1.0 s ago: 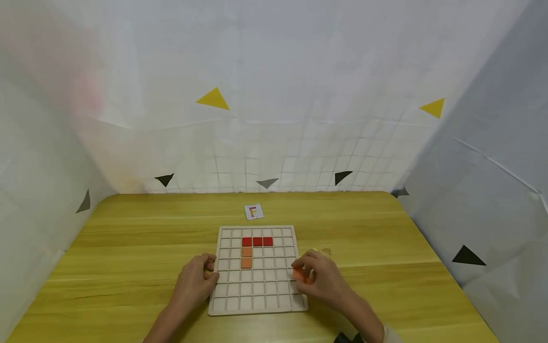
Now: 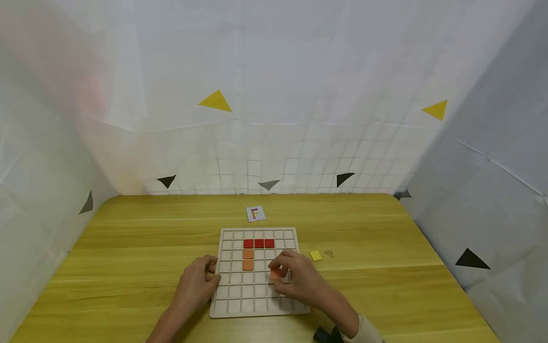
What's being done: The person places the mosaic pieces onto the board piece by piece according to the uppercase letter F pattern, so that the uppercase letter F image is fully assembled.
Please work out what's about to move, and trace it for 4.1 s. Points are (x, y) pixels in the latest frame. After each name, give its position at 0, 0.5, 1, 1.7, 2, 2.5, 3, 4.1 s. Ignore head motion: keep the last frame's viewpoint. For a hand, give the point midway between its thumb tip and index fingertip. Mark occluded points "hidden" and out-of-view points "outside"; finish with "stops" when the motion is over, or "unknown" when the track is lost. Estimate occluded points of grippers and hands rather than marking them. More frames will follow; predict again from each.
orange square tile: (276, 275) (267, 275) (258, 275) (249, 275) stops
right hand: (277, 276) (268, 277) (261, 278) (252, 277) (251, 277) (250, 279) (250, 280) (283, 271)

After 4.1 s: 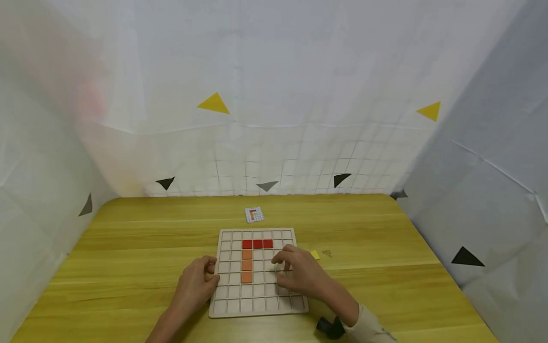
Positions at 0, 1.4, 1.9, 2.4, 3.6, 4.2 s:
orange square tile: (311, 285) (311, 285) (311, 285) (312, 285) (302, 280) (290, 282)
right hand: (281, 271) (321, 279) (317, 285) (315, 286) (302, 281) (292, 283)

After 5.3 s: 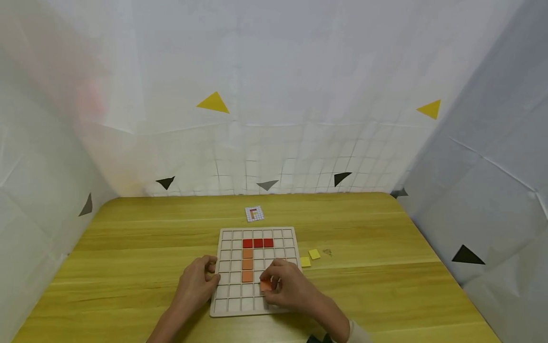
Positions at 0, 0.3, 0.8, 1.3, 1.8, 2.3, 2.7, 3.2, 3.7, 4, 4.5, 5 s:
orange square tile: (265, 286) (261, 286) (251, 286) (247, 289) stops
right hand: (269, 289) (264, 290) (254, 290) (251, 290) (251, 291) (256, 288) (268, 278) (284, 268) (299, 259) (308, 257) (317, 255) (317, 255)

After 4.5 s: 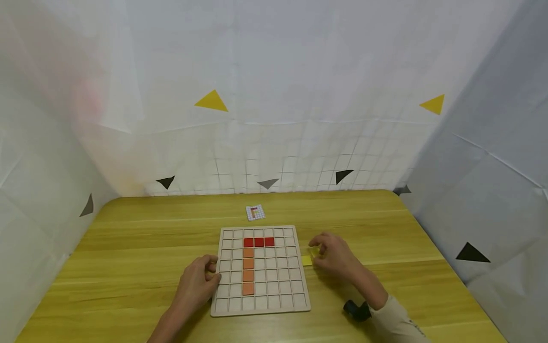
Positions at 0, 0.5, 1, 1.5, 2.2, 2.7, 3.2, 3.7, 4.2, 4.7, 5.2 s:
yellow square tile: (315, 252) (315, 252) (315, 253) (316, 254) (309, 254) (304, 255) (296, 255) (288, 256) (281, 257) (273, 258) (269, 260)
right hand: (319, 254) (319, 254) (319, 255) (320, 257) (313, 256) (308, 256) (299, 257) (293, 259) (285, 260) (278, 262) (272, 262)

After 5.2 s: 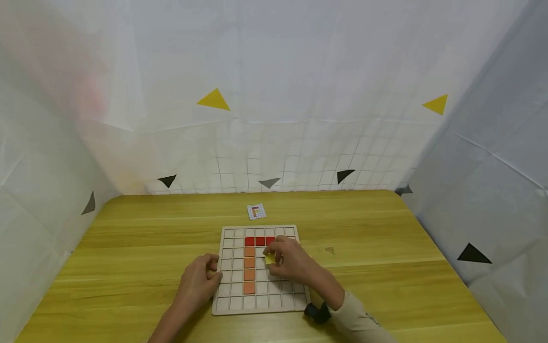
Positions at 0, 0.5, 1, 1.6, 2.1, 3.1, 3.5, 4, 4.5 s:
right hand: (274, 262) (268, 263) (265, 263) (264, 264) (269, 264) (305, 259) (311, 263) (313, 264) (309, 259)

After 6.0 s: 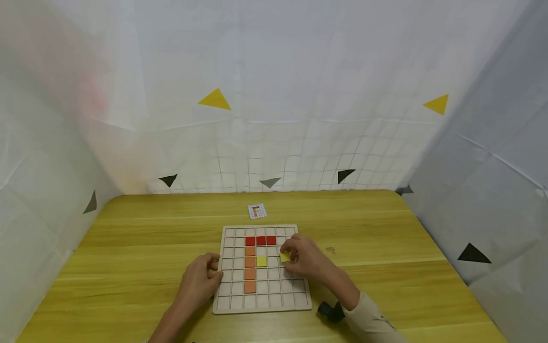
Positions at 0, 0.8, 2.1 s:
yellow square tile: (285, 257) (277, 258) (272, 260)
right hand: (289, 260) (281, 261) (277, 263)

